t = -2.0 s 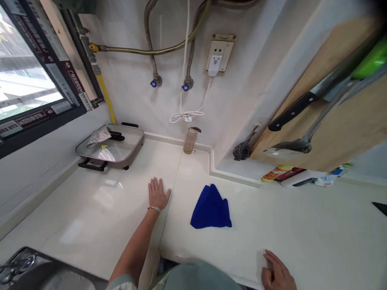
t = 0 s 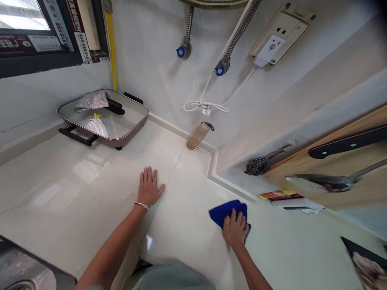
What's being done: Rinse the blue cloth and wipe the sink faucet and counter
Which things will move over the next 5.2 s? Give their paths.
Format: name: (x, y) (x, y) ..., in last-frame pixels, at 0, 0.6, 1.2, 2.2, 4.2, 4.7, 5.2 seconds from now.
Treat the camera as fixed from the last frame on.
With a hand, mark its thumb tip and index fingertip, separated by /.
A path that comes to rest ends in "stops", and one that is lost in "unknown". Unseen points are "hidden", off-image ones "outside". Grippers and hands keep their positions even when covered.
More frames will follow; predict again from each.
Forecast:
blue cloth: (232, 217) (191, 183) (194, 168) (194, 213) (263, 215) (248, 212) (237, 234)
right hand: (227, 218)/(234, 209) (189, 185)/(191, 174) (191, 169)/(194, 160) (194, 219)/(196, 204) (266, 215)/(273, 211) (253, 215)/(254, 205) (240, 240)/(244, 227)

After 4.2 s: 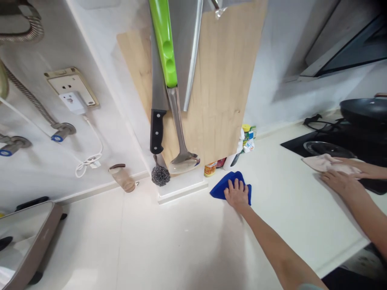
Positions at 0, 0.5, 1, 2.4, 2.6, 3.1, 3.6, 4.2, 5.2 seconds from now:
blue cloth: (232, 188) (219, 200) (222, 239) (249, 226) (219, 219) (156, 249) (142, 224) (135, 231) outside
right hand: (228, 190)/(231, 181) (218, 204)/(213, 192) (222, 245)/(216, 227) (245, 231)/(248, 216) (216, 224)/(219, 210) (156, 253)/(153, 235) (142, 228)/(138, 215) (133, 235)/(134, 220) outside

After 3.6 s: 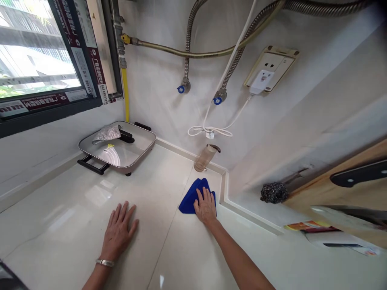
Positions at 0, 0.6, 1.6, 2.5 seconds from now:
blue cloth: (198, 198) (192, 198) outside outside
right hand: (197, 201)/(198, 189) (190, 200)/(194, 190) outside/(217, 281) outside

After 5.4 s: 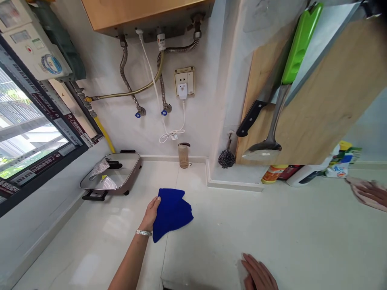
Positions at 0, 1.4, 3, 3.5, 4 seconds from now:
blue cloth: (171, 213) (170, 225) (159, 224) stops
left hand: (160, 199)/(163, 200) (179, 216)/(180, 212) (137, 215)/(137, 217) (145, 229)/(145, 231) (147, 221)/(146, 225)

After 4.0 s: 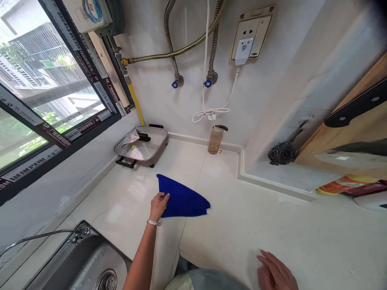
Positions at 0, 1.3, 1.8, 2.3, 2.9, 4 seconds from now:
blue cloth: (180, 199) (181, 197) (179, 200) (179, 200) (196, 212) (187, 206)
left hand: (169, 194)/(167, 197) (174, 190)/(167, 190) (166, 204)/(161, 207) (158, 206)/(152, 205) (188, 232)/(193, 214) (185, 237)/(188, 223)
right hand: (258, 266)/(255, 254) (215, 225)/(207, 220) (215, 225)/(208, 218) (208, 202)/(207, 200) (225, 217)/(228, 224) (194, 197)/(190, 191)

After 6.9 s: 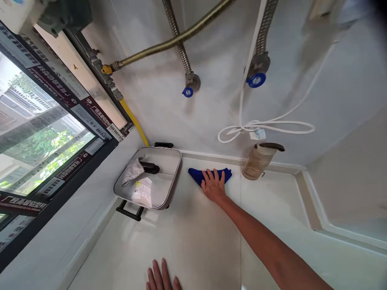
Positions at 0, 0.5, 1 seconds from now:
blue cloth: (210, 176) (204, 169) (238, 208)
right hand: (204, 181)/(203, 172) (198, 173)/(198, 165) (232, 215)/(229, 200)

